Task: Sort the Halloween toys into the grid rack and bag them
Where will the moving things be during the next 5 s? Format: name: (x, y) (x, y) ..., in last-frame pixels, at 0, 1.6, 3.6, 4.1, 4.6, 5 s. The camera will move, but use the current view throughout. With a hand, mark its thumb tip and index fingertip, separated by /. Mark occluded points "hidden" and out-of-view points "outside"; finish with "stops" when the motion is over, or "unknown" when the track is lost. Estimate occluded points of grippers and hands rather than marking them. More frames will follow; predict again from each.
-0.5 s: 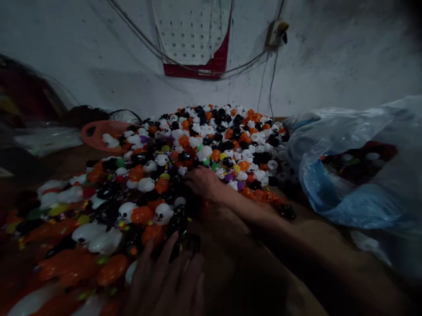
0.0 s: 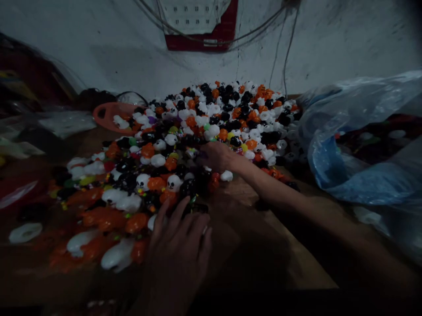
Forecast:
white ghost toy with green collar: hidden hidden hidden (216, 204) (224, 196) (230, 198)
left hand: (204, 226)/(210, 221) (200, 239)/(199, 219) (199, 217)/(207, 204) (206, 219)/(207, 203) (206, 216)/(207, 204) (205, 216)/(204, 201)
right hand: (204, 160)/(204, 158) (209, 226)/(204, 223) unknown

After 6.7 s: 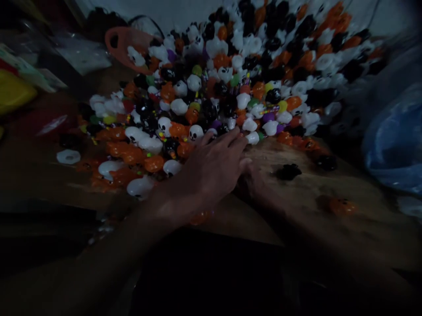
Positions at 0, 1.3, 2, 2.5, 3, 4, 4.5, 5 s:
white ghost toy with green collar: hidden (218, 151) (248, 153) stops
black Halloween stick toy: hidden hidden hidden hidden hidden (251, 147) (252, 160) (247, 157)
left hand: (245, 156)/(248, 141) (220, 170)/(218, 156) (218, 173)/(217, 160) (222, 171)/(219, 159) (224, 172)/(223, 160) stops

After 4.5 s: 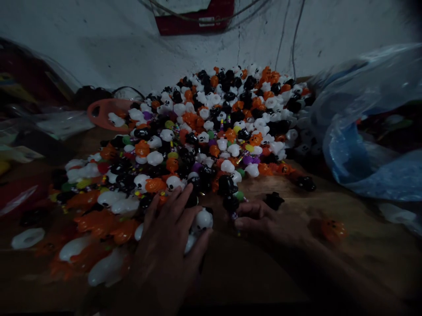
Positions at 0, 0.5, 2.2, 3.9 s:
black Halloween stick toy: (231, 204) (229, 197) (215, 187) hidden
left hand: (202, 226)/(202, 210) (205, 225)/(203, 210) (197, 235)/(203, 206) unknown
right hand: (235, 225)/(235, 226) (234, 224)/(234, 223) (217, 208)/(216, 212) (267, 256)/(255, 231)

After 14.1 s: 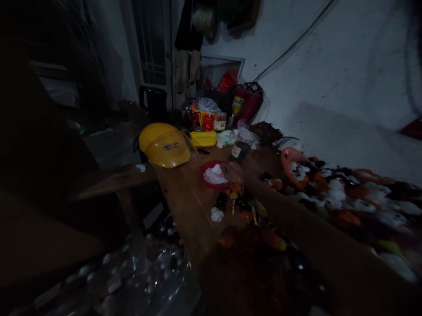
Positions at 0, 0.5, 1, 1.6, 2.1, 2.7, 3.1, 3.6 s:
clear plastic bag: (158, 281) hidden hidden outside (383, 231) (365, 256) (351, 259) (350, 261)
small white paper label: hidden (301, 204) outside outside stops

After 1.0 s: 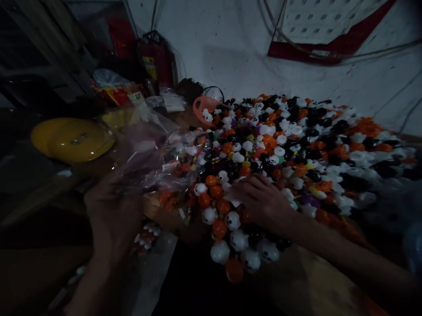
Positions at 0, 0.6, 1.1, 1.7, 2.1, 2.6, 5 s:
clear plastic bag: hidden (188, 143) (189, 132) (205, 150) (205, 156) (209, 157) hidden
small white paper label: (233, 197) (238, 205) (238, 205) (238, 205) (238, 205) (238, 205) hidden
right hand: (245, 198)/(231, 191) (212, 154)/(217, 107) (233, 122)/(227, 104) (243, 150)/(242, 153) (247, 172)/(234, 164) (246, 176)/(235, 172) unknown

